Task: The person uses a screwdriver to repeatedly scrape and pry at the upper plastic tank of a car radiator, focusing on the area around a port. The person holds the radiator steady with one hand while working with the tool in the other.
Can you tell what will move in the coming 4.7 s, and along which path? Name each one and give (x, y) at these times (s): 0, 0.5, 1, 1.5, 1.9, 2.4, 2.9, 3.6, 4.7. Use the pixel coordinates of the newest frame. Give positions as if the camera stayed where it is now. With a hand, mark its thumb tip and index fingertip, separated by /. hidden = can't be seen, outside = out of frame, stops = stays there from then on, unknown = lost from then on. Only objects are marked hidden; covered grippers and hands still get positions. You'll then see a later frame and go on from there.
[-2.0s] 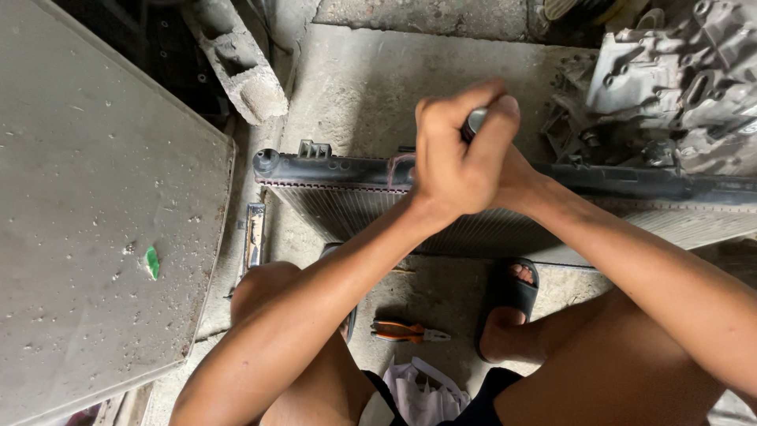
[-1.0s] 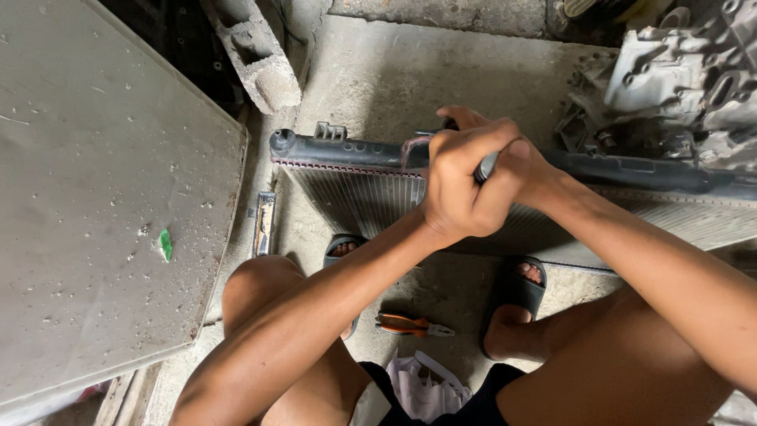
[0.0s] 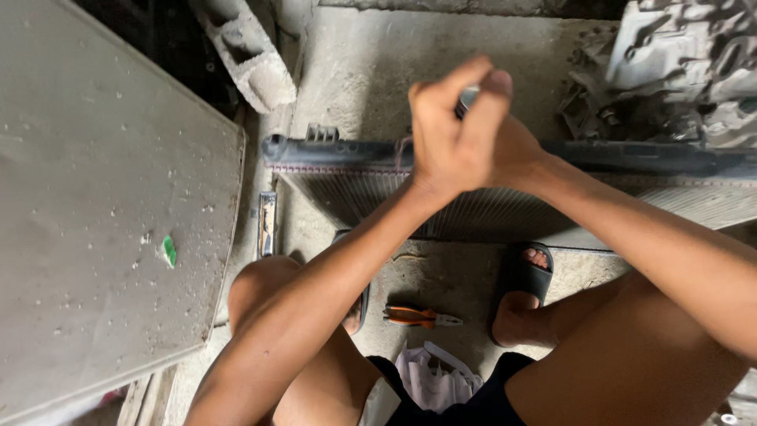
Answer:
screwdriver with black and red handle: (467, 101) (468, 39) (472, 4) outside outside (458, 100) (471, 14) (472, 52) (465, 30)
left hand: (501, 86)/(495, 98) (494, 24)/(502, 44) outside/(488, 37) outside/(491, 22) outside/(493, 12) outside/(480, 11) outside/(496, 37) (496, 34)/(502, 54) (490, 6)/(489, 52)
right hand: (444, 155)/(445, 130) (435, 142)/(446, 123) (440, 128)/(459, 127) (446, 120)/(459, 114) (447, 121)/(457, 116) (436, 131)/(440, 127) (435, 153)/(437, 127) (447, 154)/(451, 138) (439, 157)/(443, 133)

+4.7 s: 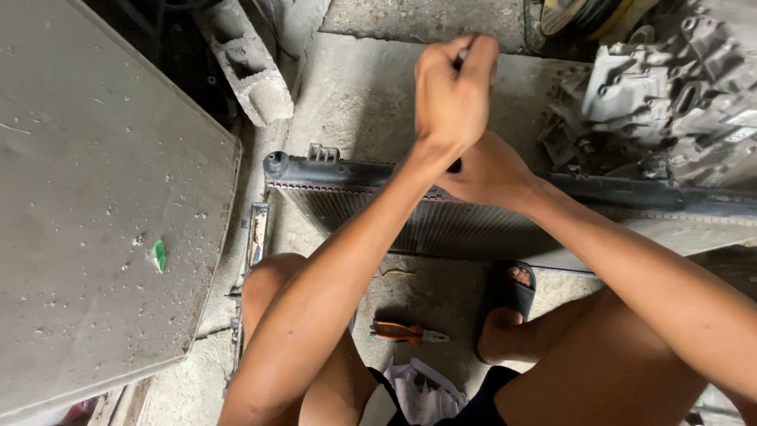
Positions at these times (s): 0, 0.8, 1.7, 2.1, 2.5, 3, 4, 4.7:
screwdriver with black and red handle: (461, 58) (466, 87) (473, 47) (474, 39) (474, 45) (474, 68) (504, 85) (501, 85)
left hand: (485, 39)/(482, 79) (487, 71)/(489, 92) (494, 28)/(490, 69) (497, 13)/(493, 71) (497, 20)/(493, 63) (503, 56)/(507, 81) (544, 70)/(538, 97) (549, 63)/(533, 93)
right hand: (432, 173)/(437, 151) (438, 172)/(445, 154) (437, 164)/(457, 153) (439, 161)/(459, 156) (439, 156)/(452, 149) (430, 168)/(437, 154) (483, 165)/(501, 158) (514, 149)/(534, 147)

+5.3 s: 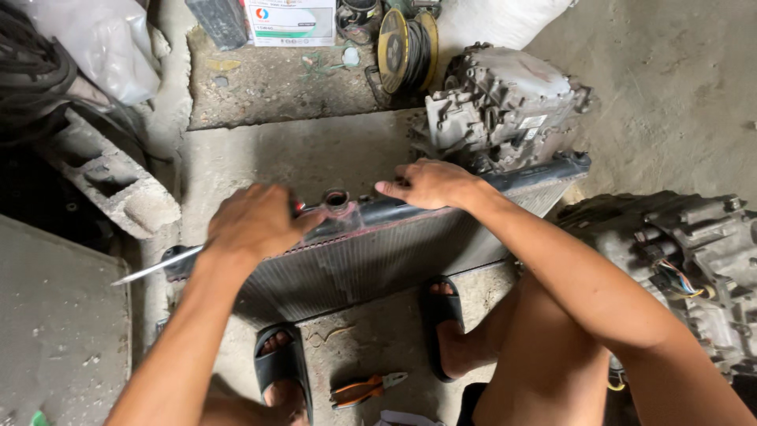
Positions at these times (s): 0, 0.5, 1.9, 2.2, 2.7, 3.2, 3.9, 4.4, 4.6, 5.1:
screwdriver with black and red handle: (203, 250) (168, 255) (106, 282) (219, 217) (255, 200) (299, 236) (301, 192) (296, 181) (292, 189) (314, 211)
car radiator with black plastic tank: (402, 243) (403, 247) (361, 265) (366, 270) (366, 279) (368, 269) stops
left hand: (321, 225)/(283, 231) (256, 277)/(250, 248) (208, 295)/(199, 267) (256, 220)/(241, 212) (279, 160)/(288, 198) (325, 207)/(311, 232) (320, 176)/(323, 206) (294, 145)/(307, 182) (310, 175)/(316, 205) (333, 195)/(339, 183)
right hand: (378, 190)/(402, 176) (423, 237)/(421, 199) (407, 241)/(392, 221) (360, 262)/(341, 200) (324, 261)/(314, 226) (327, 248)/(327, 239) (314, 235)/(326, 229) (307, 252)/(329, 222) (314, 244)/(320, 225) (327, 230)/(338, 227)

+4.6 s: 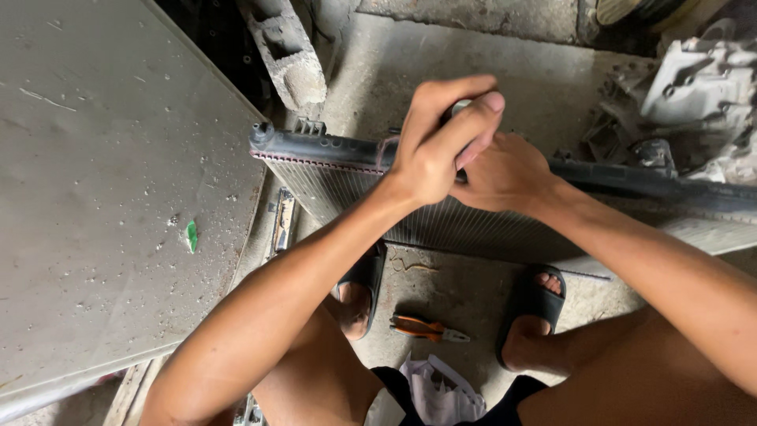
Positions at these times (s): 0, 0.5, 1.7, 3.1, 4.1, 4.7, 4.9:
screwdriver with black and red handle: (459, 112) (472, 148) (527, 132) (448, 125) (543, 174) (520, 85) (508, 74)
car radiator with black plastic tank: (491, 225) (491, 228) (490, 225) (481, 226) (494, 247) (484, 219) (483, 221)
left hand: (490, 103)/(476, 142) (507, 138)/(516, 124) (559, 121)/(563, 112) (451, 39)/(459, 83) (571, 166)/(568, 163) (552, 84)/(551, 83) (541, 68)/(543, 72)
right hand: (443, 179)/(457, 161) (461, 170)/(475, 171) (457, 163)/(454, 156) (434, 176)/(460, 163) (449, 168)/(455, 157) (449, 157)/(454, 145) (446, 164)/(454, 154)

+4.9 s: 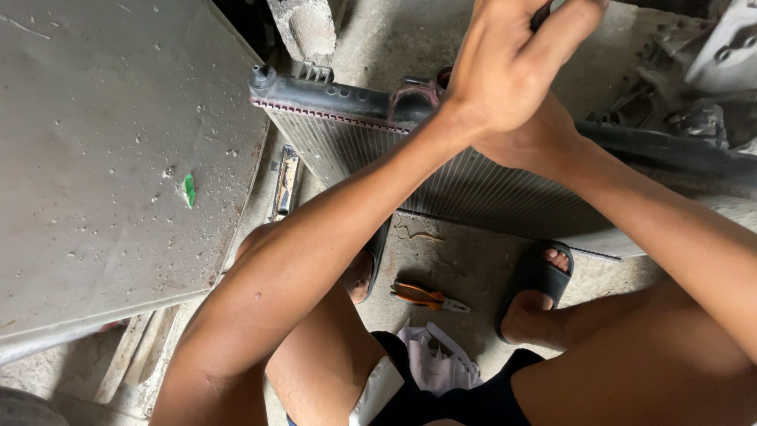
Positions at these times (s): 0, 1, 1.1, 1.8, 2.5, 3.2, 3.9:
screwdriver with black and red handle: (545, 13) hidden hidden (501, 50) (464, 6) (511, 14) (493, 121)
car radiator with black plastic tank: (497, 189) (498, 183) (498, 183) (495, 185) (492, 186) (493, 192) (504, 205)
left hand: (587, 5)/(587, 12) outside/(544, 24) outside/(548, 17) (544, 35)/(557, 41) outside/(494, 47) outside/(524, 44) (529, 109)/(529, 99)
right hand: (461, 125)/(471, 115) (452, 119)/(476, 85) (455, 115)/(477, 87) (481, 118)/(490, 114) (462, 118)/(489, 115) (459, 140)/(491, 125) (477, 137)/(490, 121)

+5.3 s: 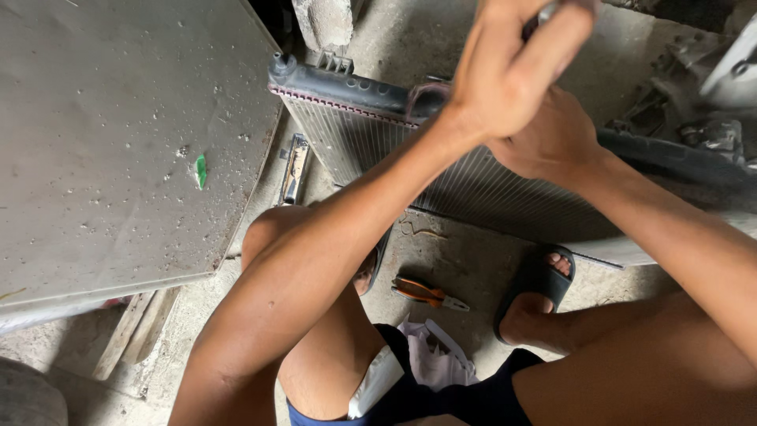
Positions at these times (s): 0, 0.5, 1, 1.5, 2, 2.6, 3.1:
screwdriver with black and red handle: (541, 19) (515, 126) (548, 182) (536, 84) (550, 9) (552, 103) (588, 133)
car radiator with black plastic tank: (503, 193) (515, 206) (461, 165) (513, 195) (506, 193) (514, 208) (517, 221)
left hand: (578, 2)/(565, 36) (552, 117)/(544, 121) (581, 183)/(568, 184) (578, 75)/(559, 88) (587, 4)/(599, 1) (590, 98)/(598, 74) (624, 121)/(630, 113)
right hand: (478, 124)/(504, 116) (495, 131)/(510, 121) (471, 135)/(497, 95) (475, 108)/(479, 87) (463, 122)/(477, 107) (481, 135)/(494, 100) (477, 147)/(501, 96)

